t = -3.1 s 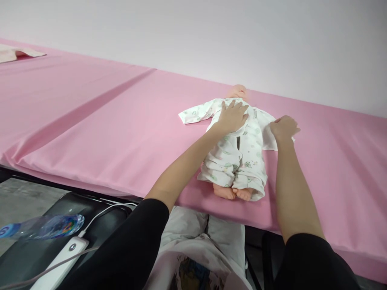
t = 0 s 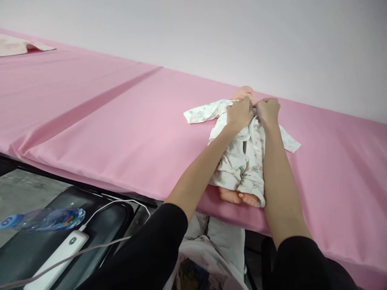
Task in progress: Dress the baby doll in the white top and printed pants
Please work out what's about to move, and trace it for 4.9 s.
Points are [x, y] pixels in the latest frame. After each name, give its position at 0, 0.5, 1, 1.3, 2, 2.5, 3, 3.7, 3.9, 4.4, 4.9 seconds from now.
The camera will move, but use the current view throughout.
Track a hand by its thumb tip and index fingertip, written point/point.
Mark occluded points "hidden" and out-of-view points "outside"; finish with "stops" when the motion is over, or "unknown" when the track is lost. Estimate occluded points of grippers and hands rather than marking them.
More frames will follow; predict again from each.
right hand: [257, 106]/[252, 107] [265, 119]/[261, 118] [261, 113]/[261, 110] [263, 118]/[261, 116] [256, 115]/[259, 115] [263, 110]/[261, 112] [267, 106]/[264, 107] [253, 105]/[250, 107] [252, 106]/[250, 108] [252, 104]/[250, 108] [248, 106]/[249, 110]

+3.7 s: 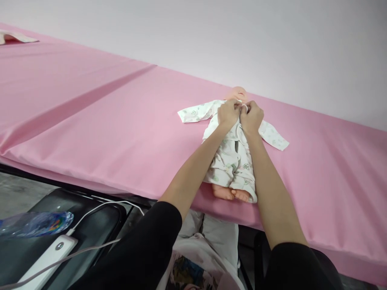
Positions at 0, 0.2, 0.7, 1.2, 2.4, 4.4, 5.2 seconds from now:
right hand: [246, 106]/[243, 108] [245, 107]/[243, 109] [245, 105]/[243, 109] [241, 107]/[242, 111] [241, 109]/[242, 112] [250, 111]/[253, 109] [246, 112]/[250, 111]

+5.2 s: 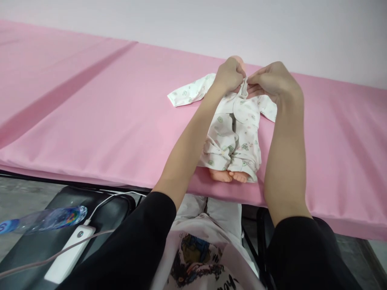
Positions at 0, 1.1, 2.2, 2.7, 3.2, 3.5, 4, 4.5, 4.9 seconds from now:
left hand: [238, 81]/[245, 79] [235, 94]/[239, 93] unknown
right hand: [242, 85]/[246, 82] [241, 92]/[250, 89] [247, 108]/[249, 97] [247, 110]/[250, 97] [245, 109]/[252, 97] [253, 106]/[257, 98] [250, 100]/[255, 93] [244, 109]/[245, 104] [245, 89]/[248, 86]

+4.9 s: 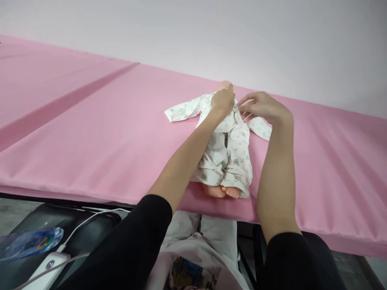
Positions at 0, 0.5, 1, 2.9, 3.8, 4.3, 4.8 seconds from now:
left hand: [233, 94]/[233, 92] [226, 94]/[226, 97] [225, 95]/[229, 92] [237, 102]/[245, 100] [233, 97]/[226, 96] [226, 95]/[225, 95] [232, 108]/[233, 112]
right hand: [236, 110]/[239, 108] [231, 91]/[224, 95] [230, 99]/[229, 101] [241, 99]/[235, 103] [238, 99]/[238, 105] unknown

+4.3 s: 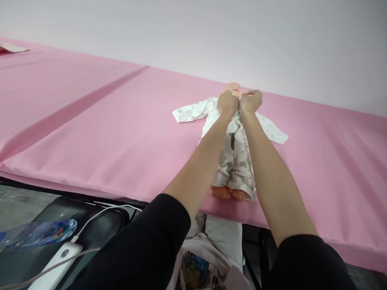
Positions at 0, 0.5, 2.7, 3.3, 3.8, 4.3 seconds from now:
left hand: [234, 96]/[232, 97] [240, 110]/[240, 113] [233, 100]/[235, 101] [233, 95]/[236, 94] [233, 96]/[236, 94] [245, 98]/[247, 91]

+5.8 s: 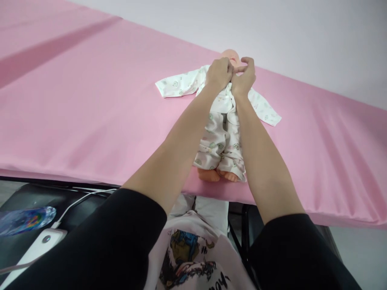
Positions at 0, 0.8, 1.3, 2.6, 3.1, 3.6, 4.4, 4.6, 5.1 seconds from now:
left hand: [228, 66]/[232, 72] [229, 76]/[237, 74] [230, 77]/[234, 79] [228, 81]/[231, 80] [229, 80]/[231, 76] [224, 78]/[231, 73] [231, 92]/[231, 90] [231, 91]/[233, 89] [238, 86]/[234, 77]

